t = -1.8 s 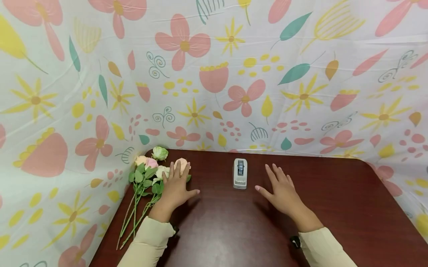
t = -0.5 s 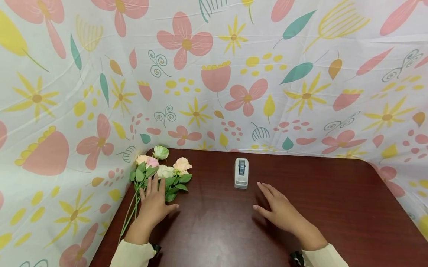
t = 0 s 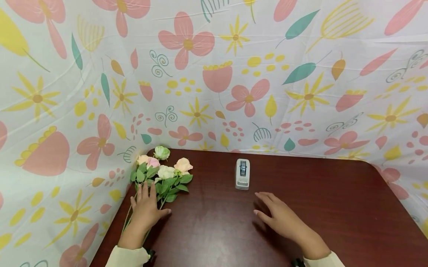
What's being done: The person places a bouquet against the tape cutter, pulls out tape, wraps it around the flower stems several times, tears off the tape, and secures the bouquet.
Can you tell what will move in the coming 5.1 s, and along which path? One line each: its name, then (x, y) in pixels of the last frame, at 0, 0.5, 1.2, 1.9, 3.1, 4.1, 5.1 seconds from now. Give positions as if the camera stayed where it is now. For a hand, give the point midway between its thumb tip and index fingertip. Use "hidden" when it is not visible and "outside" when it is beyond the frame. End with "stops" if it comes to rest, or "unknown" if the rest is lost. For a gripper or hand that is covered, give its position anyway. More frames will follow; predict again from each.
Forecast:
left hand: (168, 196) (164, 200) (158, 204) (155, 205) (153, 203) (156, 202) (164, 196)
right hand: (262, 202) (255, 205) (249, 205) (242, 211) (229, 212) (220, 208) (213, 208)

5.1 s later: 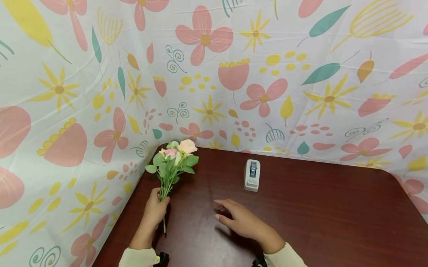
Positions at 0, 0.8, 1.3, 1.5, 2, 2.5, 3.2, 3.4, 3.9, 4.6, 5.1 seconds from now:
bouquet of pastel roses: (169, 172) (171, 170) (173, 168) (176, 168) (179, 164) (185, 164) (186, 164) (187, 163) (189, 162) (181, 158) (180, 158)
left hand: (173, 192) (182, 190) (189, 188) (192, 189) (200, 186) (204, 194) (212, 192) (214, 190) (221, 184) (210, 178) (214, 176)
right hand: (222, 208) (210, 214) (203, 218) (201, 220) (197, 224) (199, 226) (207, 223) (209, 221) (214, 216) (222, 206) (232, 193)

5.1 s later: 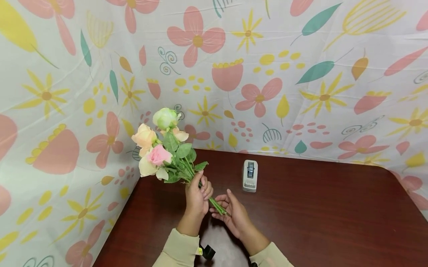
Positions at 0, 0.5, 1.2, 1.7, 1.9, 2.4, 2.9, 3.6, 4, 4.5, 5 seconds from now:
bouquet of pastel roses: (176, 161) (184, 160) (187, 162) (187, 163) (189, 164) (190, 166) (196, 167) (201, 178) (203, 181) (207, 182) (209, 182)
left hand: (210, 178) (218, 182) (225, 181) (229, 179) (231, 179) (234, 180) (237, 200) (241, 192) (240, 196) (242, 193) (246, 193)
right hand: (229, 195) (232, 194) (232, 191) (228, 200) (228, 202) (231, 199) (241, 199) (250, 204) (254, 205) (256, 201) (260, 198)

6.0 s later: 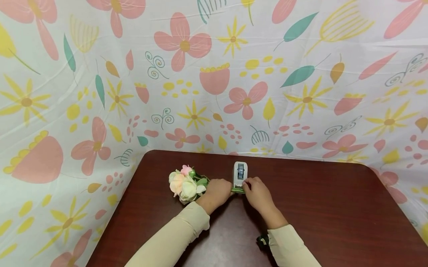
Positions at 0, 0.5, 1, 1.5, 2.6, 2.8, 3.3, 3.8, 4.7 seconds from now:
right hand: (250, 183) (248, 185) (248, 185) (248, 183) (250, 183) (251, 185) (250, 189) (250, 192) (248, 195)

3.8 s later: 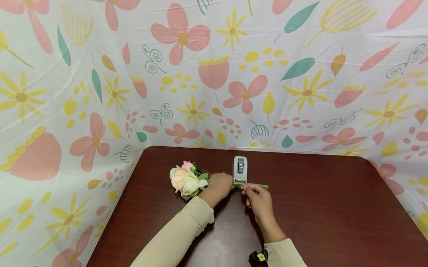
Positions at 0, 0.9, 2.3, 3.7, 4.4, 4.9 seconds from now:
right hand: (250, 187) (249, 189) (250, 183) (251, 183) (252, 177) (252, 179)

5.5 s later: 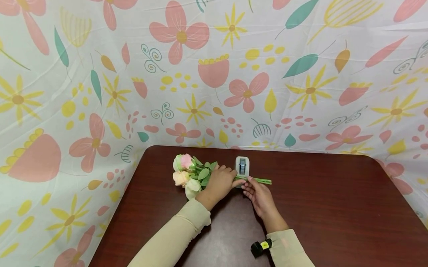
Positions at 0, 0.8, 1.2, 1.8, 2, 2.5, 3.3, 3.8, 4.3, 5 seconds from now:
right hand: (254, 180) (253, 179) (253, 179) (256, 180) (257, 180) (257, 179) (258, 182) (261, 182) (262, 173) (250, 189)

